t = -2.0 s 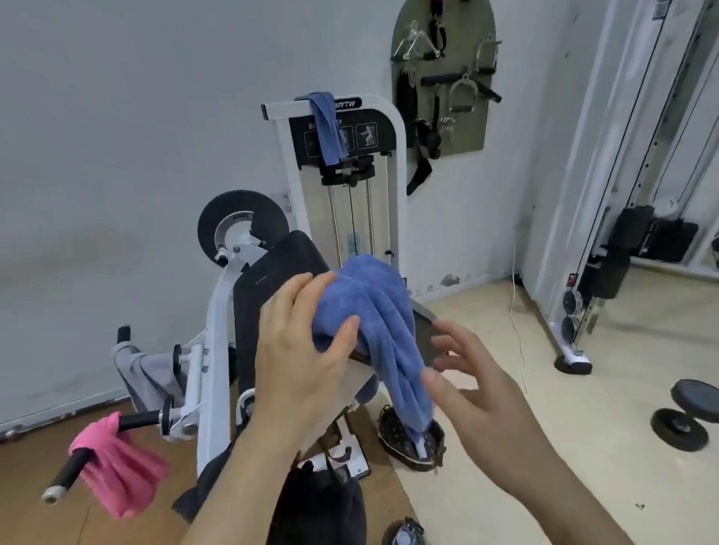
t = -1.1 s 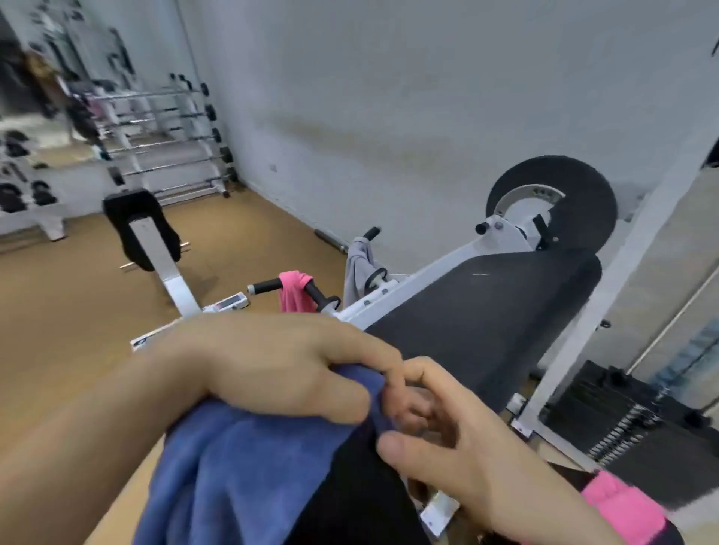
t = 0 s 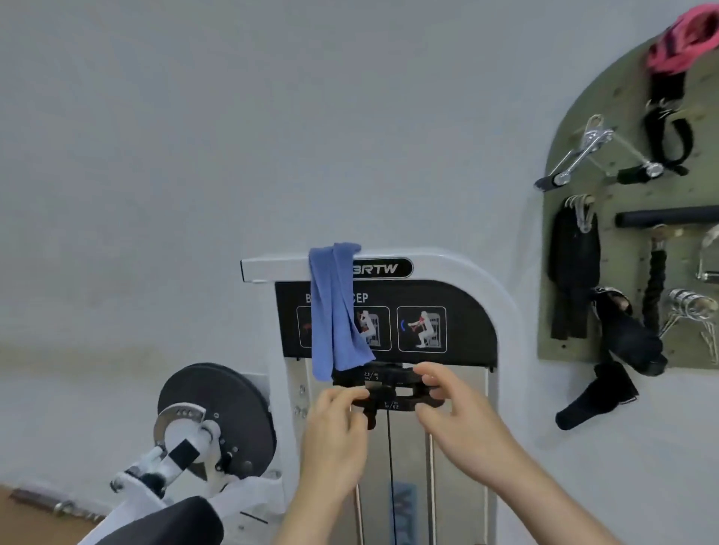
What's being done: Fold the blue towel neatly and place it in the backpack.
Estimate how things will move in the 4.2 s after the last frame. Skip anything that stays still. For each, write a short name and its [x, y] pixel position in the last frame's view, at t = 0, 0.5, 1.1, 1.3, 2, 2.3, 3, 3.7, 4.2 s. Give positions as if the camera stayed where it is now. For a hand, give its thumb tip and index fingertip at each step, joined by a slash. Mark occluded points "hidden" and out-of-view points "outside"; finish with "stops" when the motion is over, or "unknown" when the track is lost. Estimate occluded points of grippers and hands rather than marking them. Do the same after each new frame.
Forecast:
blue towel: [335, 309] [379, 297] [419, 484] outside outside outside outside outside outside
left hand: [353, 407]/[371, 389] [376, 296]/[392, 284] [408, 499]/[413, 447] outside outside outside outside outside outside
right hand: [420, 404]/[405, 366] [444, 324]/[436, 305] [422, 519]/[433, 526] outside outside outside outside outside outside

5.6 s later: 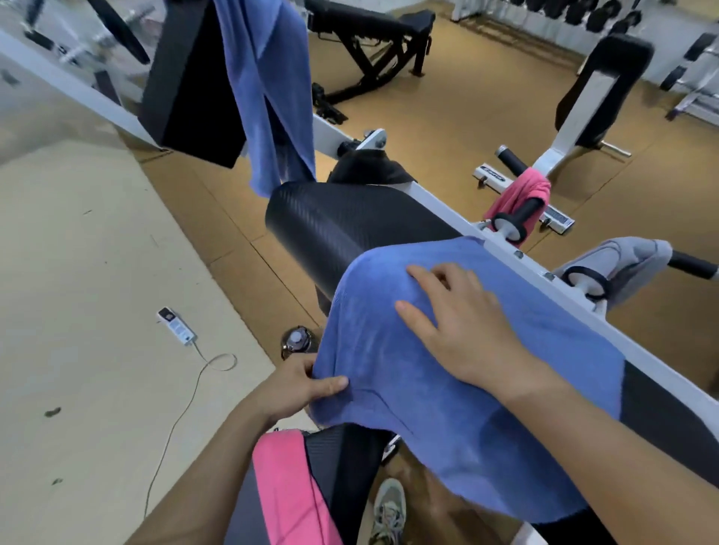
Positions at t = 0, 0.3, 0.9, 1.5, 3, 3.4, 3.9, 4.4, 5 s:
blue towel: [461, 371] [432, 378] [438, 384] [415, 359] [504, 352] [513, 327] [536, 357] [503, 373] [491, 366]
left hand: [349, 381]/[350, 377] [296, 358]/[311, 363] [292, 401]/[303, 342] [253, 268]/[246, 307] [467, 210]/[446, 219] [384, 249]/[394, 244] [380, 234]/[375, 253] [325, 230]/[331, 221] [442, 247]/[467, 262]
right hand: [400, 300]/[410, 267] [351, 354]/[363, 299] [293, 393]/[318, 336] [439, 380]/[433, 380] [578, 303]/[581, 305] [533, 428]/[525, 383] [596, 475]/[659, 476] outside [562, 395]/[565, 367]

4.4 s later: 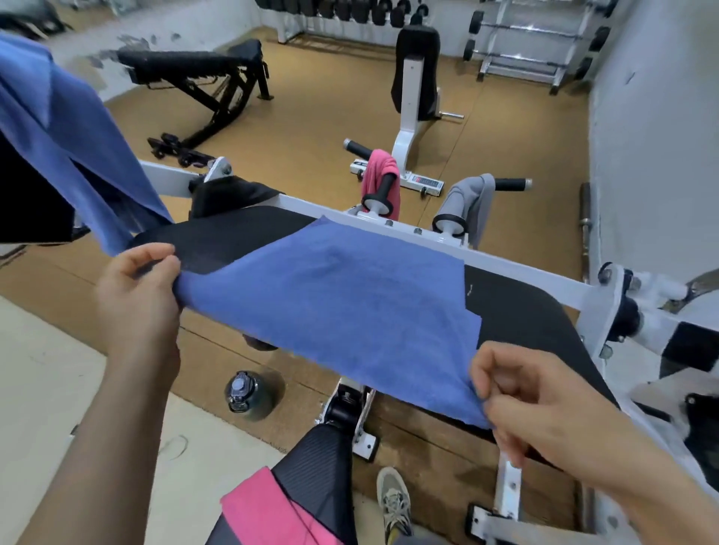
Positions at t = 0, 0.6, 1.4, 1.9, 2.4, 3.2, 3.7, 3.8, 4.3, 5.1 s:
blue towel: [354, 309] [376, 315] [382, 245] [376, 291] [371, 296] [371, 252] [374, 255] [373, 256] [374, 256] [378, 241]
left hand: [175, 259]/[176, 248] [304, 237]/[332, 242] [307, 143]/[309, 136] [329, 214]/[322, 208] [334, 220]/[335, 221] [336, 236]/[339, 220] [358, 232]/[360, 221] [359, 233]/[361, 223] [352, 229]/[352, 220] [325, 182]/[323, 177]
right hand: [485, 411]/[486, 409] [429, 311]/[428, 291] [442, 217]/[442, 218] [439, 262]/[439, 256] [382, 236]/[377, 234] [343, 226]/[328, 227] [365, 224]/[337, 230] [367, 227]/[339, 236] [361, 247]/[357, 224] [371, 229]/[391, 232]

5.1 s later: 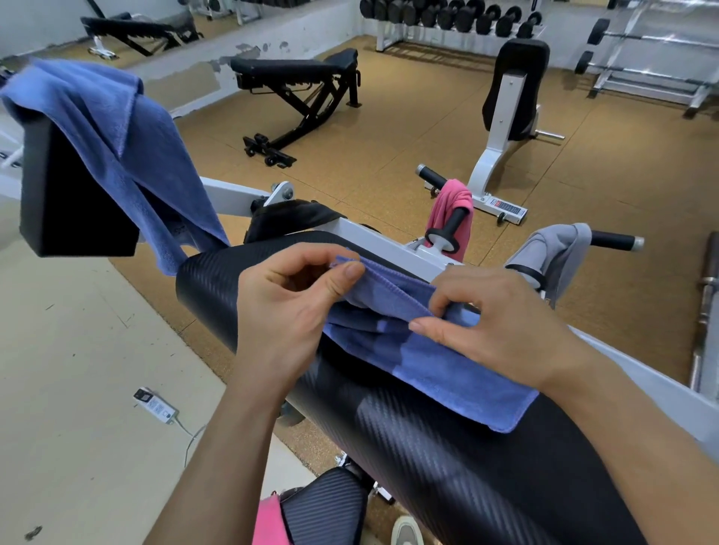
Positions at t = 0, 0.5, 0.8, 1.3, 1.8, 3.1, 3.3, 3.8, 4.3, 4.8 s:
blue towel: [416, 343] [389, 317] [412, 285] [410, 152] [347, 354] [326, 303] [203, 150] [321, 309] [358, 362] [375, 374]
left hand: [360, 266]/[359, 260] [276, 221]/[279, 217] [284, 183]/[284, 170] [295, 158]/[307, 152] [227, 391]/[226, 402] [185, 272]/[189, 261] [77, 108]/[72, 83] [302, 409]/[334, 398] [373, 503]/[407, 492] [237, 294]/[228, 292]
right hand: [412, 318]/[437, 323] [444, 288]/[454, 313] [444, 191]/[444, 193] [485, 183]/[484, 187] [416, 437]/[429, 428] [311, 166]/[313, 169] [337, 39]/[329, 38] [457, 276]/[457, 285] [489, 324]/[486, 321] [367, 282]/[359, 276]

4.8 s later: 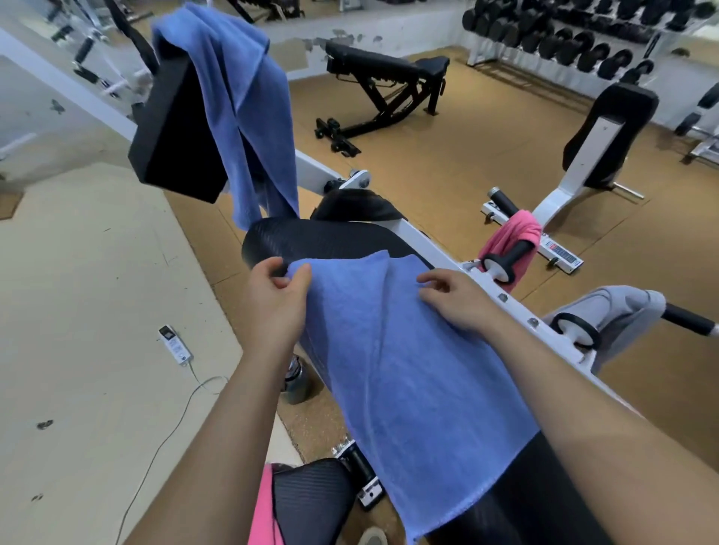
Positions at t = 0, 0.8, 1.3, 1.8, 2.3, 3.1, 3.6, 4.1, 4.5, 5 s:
blue towel: [410, 382] [418, 371] [412, 360] [403, 350] [377, 293] [382, 323] [384, 325] [384, 325] [377, 322] [420, 302]
left hand: [304, 266]/[294, 262] [286, 287]/[281, 290] [281, 283]/[272, 281] [273, 267]/[272, 275] [285, 225]/[302, 207] [337, 379]/[347, 376] [339, 388]/[350, 388] [362, 414]/[354, 385] [344, 399]/[359, 357] [302, 255]/[298, 232]
right hand: [423, 289]/[415, 281] [420, 269]/[408, 249] [421, 256]/[415, 251] [410, 241]/[406, 240] [461, 202]/[456, 193] [488, 324]/[487, 314] [502, 334]/[490, 324] [497, 337]/[476, 325] [491, 339]/[475, 324] [553, 264]/[542, 260]

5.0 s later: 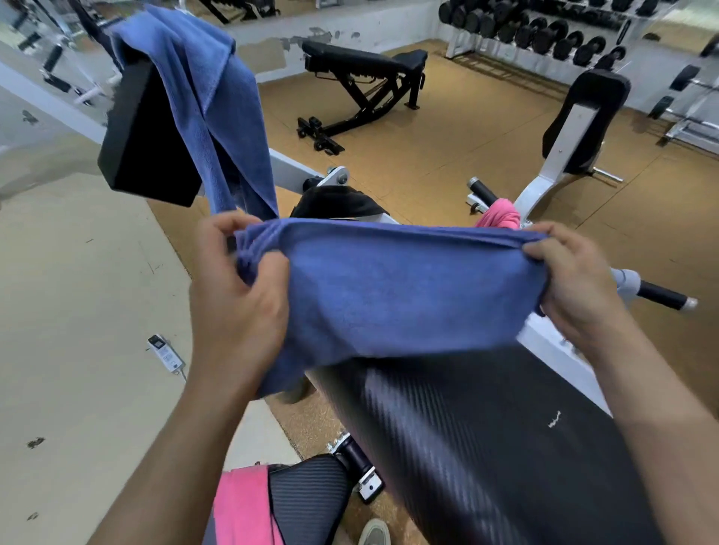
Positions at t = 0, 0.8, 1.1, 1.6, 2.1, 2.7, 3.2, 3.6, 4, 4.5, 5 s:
blue towel: [393, 292] [339, 354] [313, 350] [281, 351] [373, 317] [386, 322] [372, 324] [350, 331] [10, 491] outside outside
left hand: [271, 251]/[264, 229] [250, 327]/[258, 322] [207, 336]/[223, 326] [194, 348]/[225, 321] [416, 278]/[412, 250] [347, 379]/[376, 344] [341, 403]/[376, 354] [318, 344]/[332, 325] outside outside outside
right hand: [523, 248]/[511, 244] [337, 359]/[362, 297] [426, 333]/[450, 324] [297, 327]/[328, 272] [455, 240]/[379, 268] [439, 337]/[418, 315] [434, 348]/[418, 309] [384, 373]/[369, 344] outside outside outside

